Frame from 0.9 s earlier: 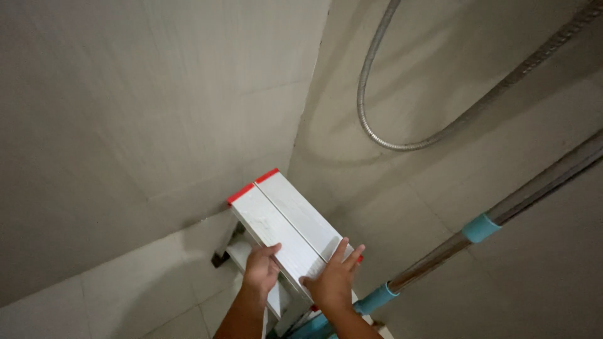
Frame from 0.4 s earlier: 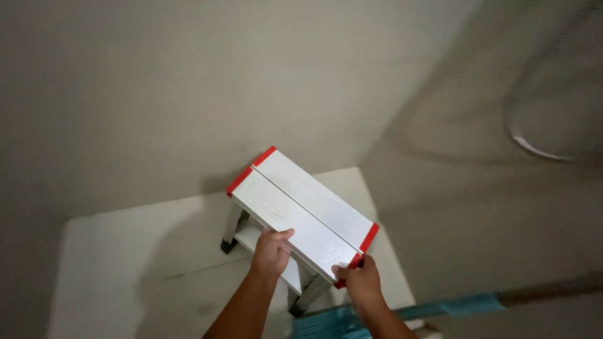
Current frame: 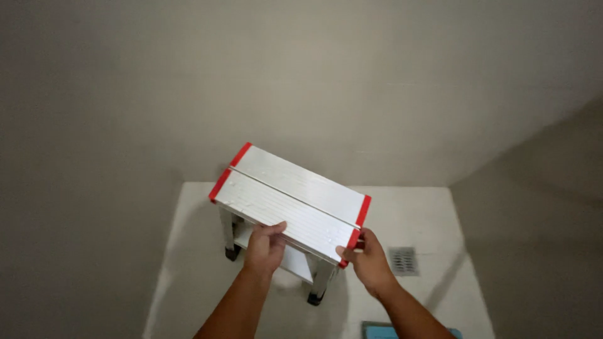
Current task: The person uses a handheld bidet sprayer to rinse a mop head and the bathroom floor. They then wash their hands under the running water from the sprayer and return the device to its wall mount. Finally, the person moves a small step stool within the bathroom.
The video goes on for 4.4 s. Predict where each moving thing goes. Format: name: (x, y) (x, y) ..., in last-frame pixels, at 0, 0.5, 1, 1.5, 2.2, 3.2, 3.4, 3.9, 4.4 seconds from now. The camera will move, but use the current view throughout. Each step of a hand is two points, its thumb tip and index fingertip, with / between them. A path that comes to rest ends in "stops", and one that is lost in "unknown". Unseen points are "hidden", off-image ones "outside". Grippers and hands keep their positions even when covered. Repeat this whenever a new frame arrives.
aluminum step stool with red trim: (287, 212) (268, 204) (231, 220) (313, 228) (313, 228) (313, 228) (313, 228) hidden hidden
left hand: (282, 224)/(277, 210) (265, 222)/(255, 214) (230, 247)/(183, 235) (258, 264)/(201, 238) (324, 264)/(288, 223) outside outside unknown
right hand: (340, 247)/(349, 232) (325, 221)/(331, 203) (293, 235)/(290, 203) (288, 272)/(271, 232) (344, 285)/(359, 230) outside outside unknown

